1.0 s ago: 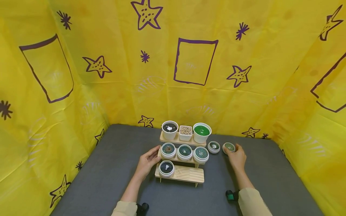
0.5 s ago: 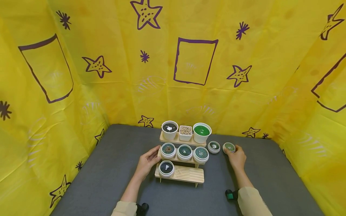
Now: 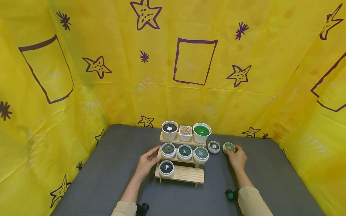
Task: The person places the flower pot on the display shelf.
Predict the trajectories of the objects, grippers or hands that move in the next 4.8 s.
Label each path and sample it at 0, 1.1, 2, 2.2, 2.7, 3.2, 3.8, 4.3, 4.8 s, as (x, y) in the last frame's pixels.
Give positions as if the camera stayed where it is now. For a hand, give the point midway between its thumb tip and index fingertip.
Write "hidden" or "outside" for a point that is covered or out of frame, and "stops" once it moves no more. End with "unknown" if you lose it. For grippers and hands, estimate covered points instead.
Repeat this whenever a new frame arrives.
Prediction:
small white pot with light green filling: (229, 148) (228, 142) (223, 134) (219, 135) (198, 150) (189, 165) (185, 172) stops
right hand: (230, 149) (228, 142) (223, 134) (219, 135) (198, 152) (187, 167) (183, 174) stops

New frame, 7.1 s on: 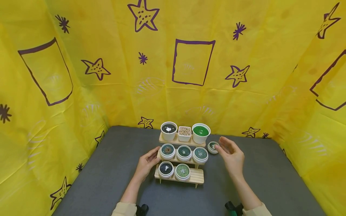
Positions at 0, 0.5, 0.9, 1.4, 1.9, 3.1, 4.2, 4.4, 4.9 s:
small white pot with dark green filling: (214, 148) (214, 148) (214, 148) (213, 147) (214, 147) (215, 147) (215, 161) (214, 164) (213, 169)
right hand: (217, 143) (221, 144) (219, 145) (217, 146) (216, 148) (215, 148) (215, 162) (215, 165) (213, 171)

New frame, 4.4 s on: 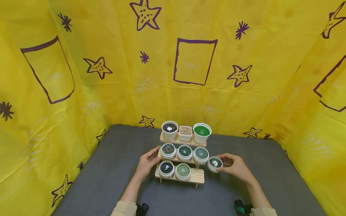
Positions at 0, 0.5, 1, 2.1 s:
small white pot with dark green filling: (215, 164) (213, 169) (208, 174) (201, 174)
right hand: (215, 165) (214, 171) (209, 175) (202, 176)

